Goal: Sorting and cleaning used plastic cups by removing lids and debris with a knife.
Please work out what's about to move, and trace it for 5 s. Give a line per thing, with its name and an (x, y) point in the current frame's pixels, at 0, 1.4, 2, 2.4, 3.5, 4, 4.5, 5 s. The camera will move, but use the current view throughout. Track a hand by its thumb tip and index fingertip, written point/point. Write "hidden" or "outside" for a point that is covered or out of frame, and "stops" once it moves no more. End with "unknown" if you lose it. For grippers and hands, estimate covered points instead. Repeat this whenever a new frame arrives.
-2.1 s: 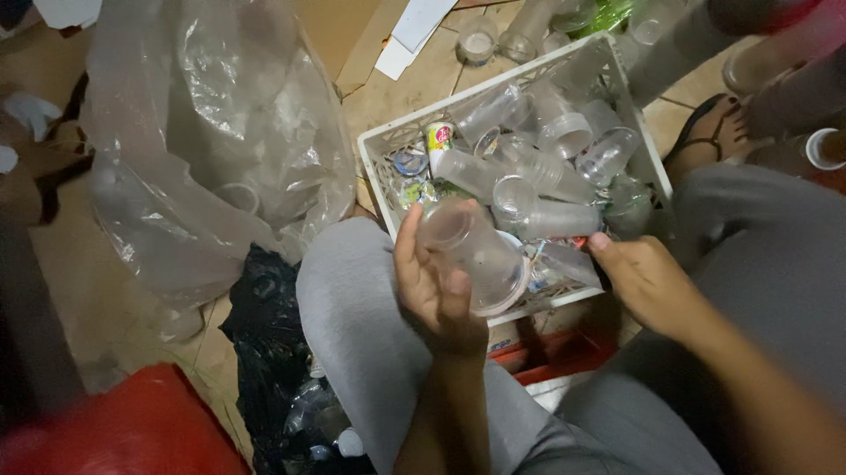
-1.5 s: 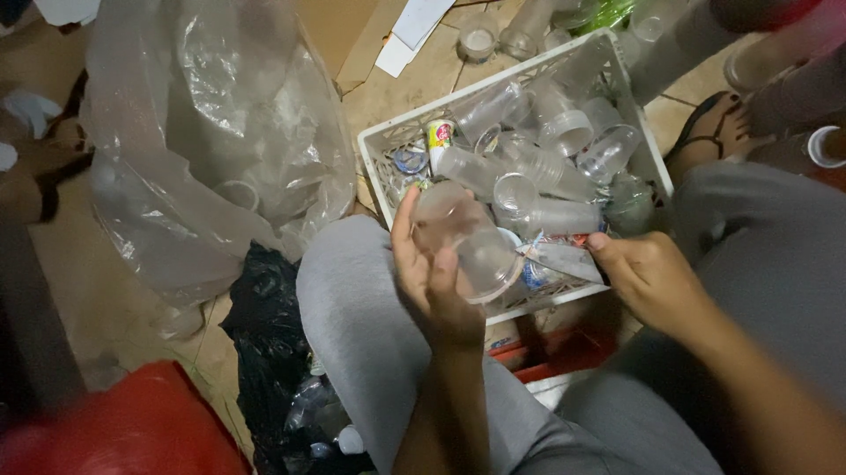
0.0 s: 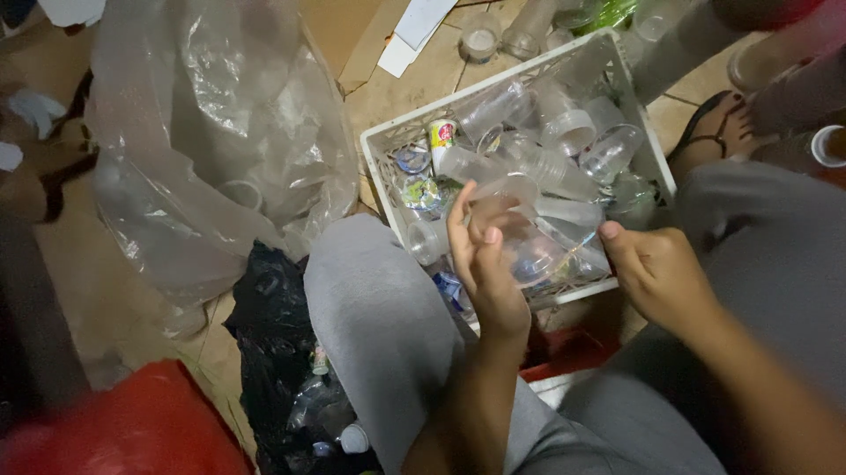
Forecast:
clear plastic cup: (513, 234) (521, 240) (534, 241) (534, 240) (529, 241) (536, 255) (565, 277) (518, 275)
kitchen knife: (594, 247) (586, 239) (590, 230) (589, 229) (585, 227) (586, 230) (612, 242) (654, 250)
left hand: (494, 236)/(472, 183) (493, 244)/(461, 198) (510, 249)/(475, 206) (512, 248)/(480, 208) (507, 245)/(475, 207) (521, 269)/(477, 230) (571, 298)/(507, 278) (513, 286)/(506, 265)
right hand: (610, 231)/(624, 278) (605, 230)/(627, 282) (609, 223)/(633, 281) (609, 223)/(633, 278) (592, 235)/(604, 279) (598, 232)/(614, 280) (603, 227)/(620, 273) (659, 195)/(647, 249)

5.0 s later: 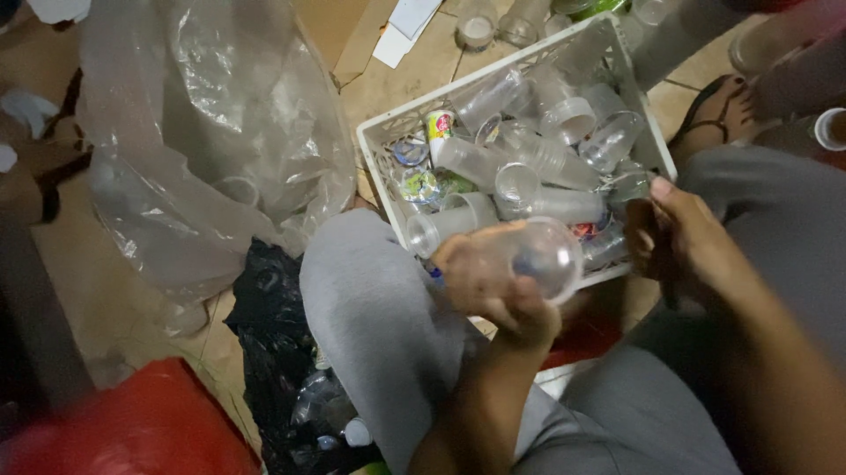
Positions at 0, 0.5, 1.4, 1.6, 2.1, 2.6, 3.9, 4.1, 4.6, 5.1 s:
clear plastic cup: (518, 264) (465, 241) (472, 239) (473, 239) (476, 238) (515, 226) (511, 223) (511, 223) (512, 223) (505, 226)
kitchen knife: (657, 237) (602, 215) (606, 208) (603, 212) (601, 214) (612, 197) (578, 240) stops
left hand: (514, 276)/(506, 255) (446, 247)/(410, 218) (456, 242)/(422, 210) (459, 243)/(423, 207) (461, 241)/(427, 207) (477, 221)/(475, 180) (481, 227)/(470, 172) (482, 226)/(470, 173) (489, 230)/(475, 174) (487, 232)/(464, 181)
right hand: (662, 181)/(650, 236) (657, 179)/(601, 156) (625, 210)/(600, 166) (623, 213)/(603, 155) (623, 215)/(610, 155) (625, 214)/(618, 183) (603, 254)/(573, 196) (603, 253)/(573, 197) (603, 252)/(573, 194) (593, 249)/(564, 195)

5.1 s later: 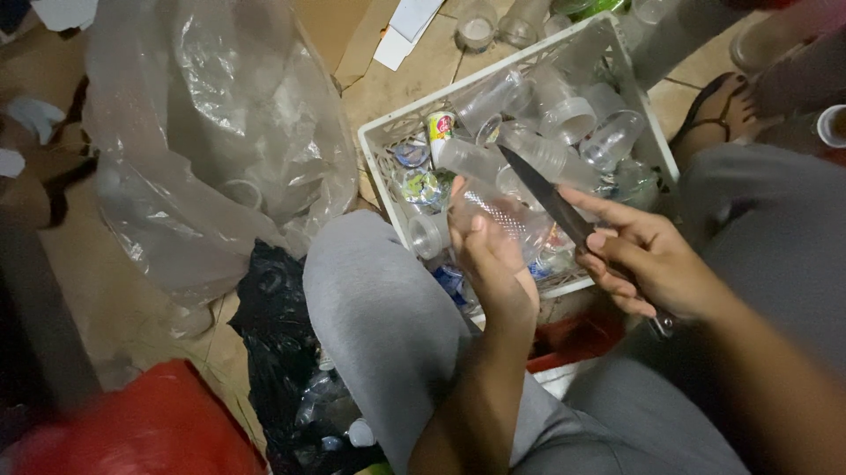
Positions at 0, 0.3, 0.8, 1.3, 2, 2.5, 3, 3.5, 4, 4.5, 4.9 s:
clear plastic cup: (506, 222) (520, 217) (524, 223) (507, 222) (510, 217) (512, 216) (521, 214) (517, 215) (519, 216) (516, 202) (523, 212)
kitchen knife: (578, 231) (583, 223) (591, 223) (581, 233) (579, 234) (579, 233) (579, 233) (577, 230) (578, 231) (593, 219) (587, 225)
left hand: (488, 228)/(464, 177) (501, 226)/(480, 175) (501, 225)/(477, 178) (488, 228)/(461, 176) (483, 221)/(471, 173) (486, 217)/(473, 170) (496, 218)/(482, 175) (496, 217)/(481, 175) (490, 210)/(479, 181) (513, 219)/(500, 183) (514, 227)/(506, 192)

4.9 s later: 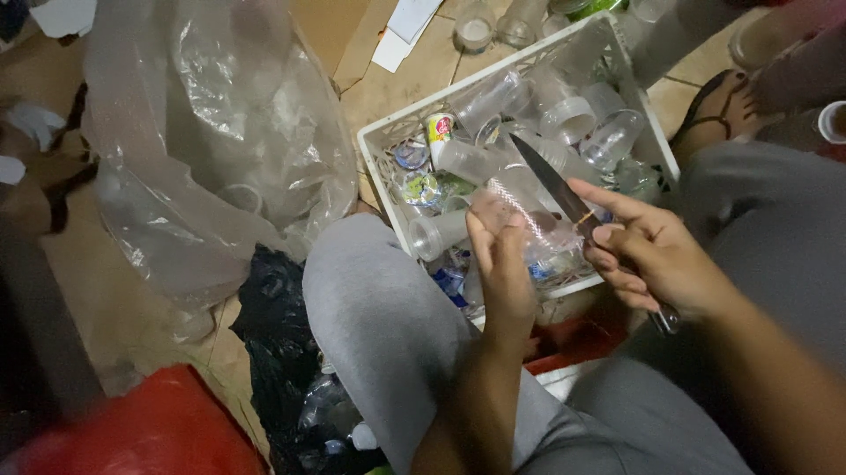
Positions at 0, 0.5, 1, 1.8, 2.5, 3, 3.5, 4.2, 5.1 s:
clear plastic cup: (524, 211) (518, 215) (516, 213) (548, 254) (512, 245) (557, 237) (600, 217) (583, 204) (580, 199)
kitchen knife: (587, 224) (585, 230) (585, 228) (604, 209) (615, 191) (633, 184) (666, 237) (657, 212) (672, 178)
left hand: (514, 226)/(506, 191) (508, 233)/(496, 197) (511, 231)/(494, 190) (575, 271)/(513, 218) (524, 261)/(463, 210) (567, 279)/(539, 227) (519, 237)/(516, 187) (525, 215)/(520, 186) (521, 212)/(517, 197)
right hand: (601, 236)/(572, 184) (599, 242)/(571, 189) (602, 243)/(572, 188) (600, 245)/(597, 244) (604, 243)/(591, 190) (614, 237)/(598, 198) (648, 212)/(633, 182) (682, 181)/(615, 174) (639, 206)/(624, 164)

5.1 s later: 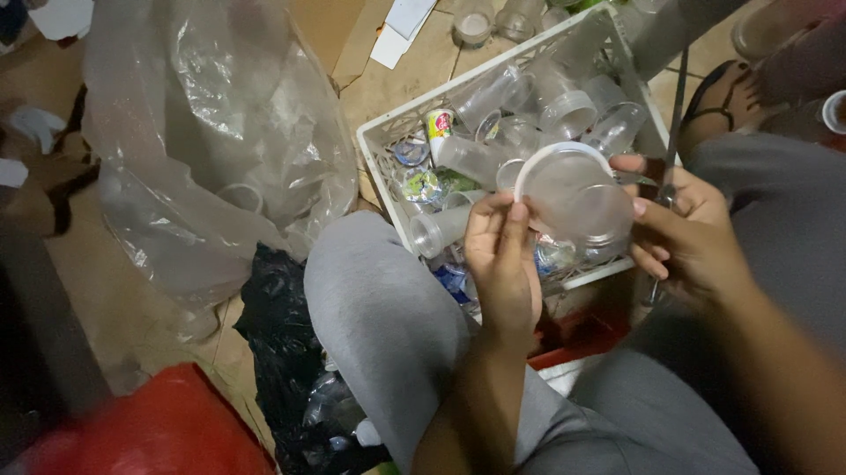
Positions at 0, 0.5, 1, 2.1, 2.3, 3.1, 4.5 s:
clear plastic cup: (576, 199) (599, 206) (651, 228) (607, 260) (592, 262) (544, 237) (496, 231)
kitchen knife: (668, 178) (683, 172) (687, 161) (675, 167) (669, 173) (638, 186) (573, 235)
left hand: (517, 213)/(513, 198) (539, 231)/(533, 185) (542, 231)/(566, 182) (555, 253)/(593, 173) (555, 241)/(570, 183) (527, 214)/(543, 207) (498, 230)/(510, 234)
right hand: (635, 206)/(621, 165) (644, 196)/(635, 154) (627, 225)/(635, 193) (640, 212)/(632, 169) (630, 216)/(626, 171) (673, 184)/(630, 191) (590, 251)/(598, 226)

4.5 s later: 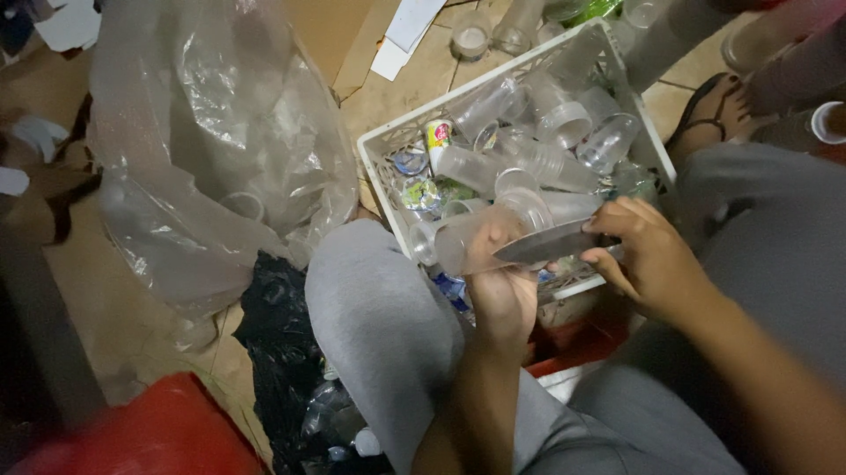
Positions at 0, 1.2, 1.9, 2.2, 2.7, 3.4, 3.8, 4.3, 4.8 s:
clear plastic cup: (492, 236) (498, 238) (494, 242) (499, 242) (476, 254) (486, 252) (469, 263) (472, 263) (458, 271)
kitchen knife: (568, 240) (563, 244) (565, 245) (568, 245) (563, 249) (565, 252) stops
left hand: (493, 235)/(506, 239) (500, 237)/(508, 252) (491, 240)/(498, 267) (495, 234)/(511, 261) (484, 248)/(489, 277) (485, 250)/(490, 210) (466, 256)/(474, 254) (458, 240)/(469, 234) (447, 230)/(453, 234)

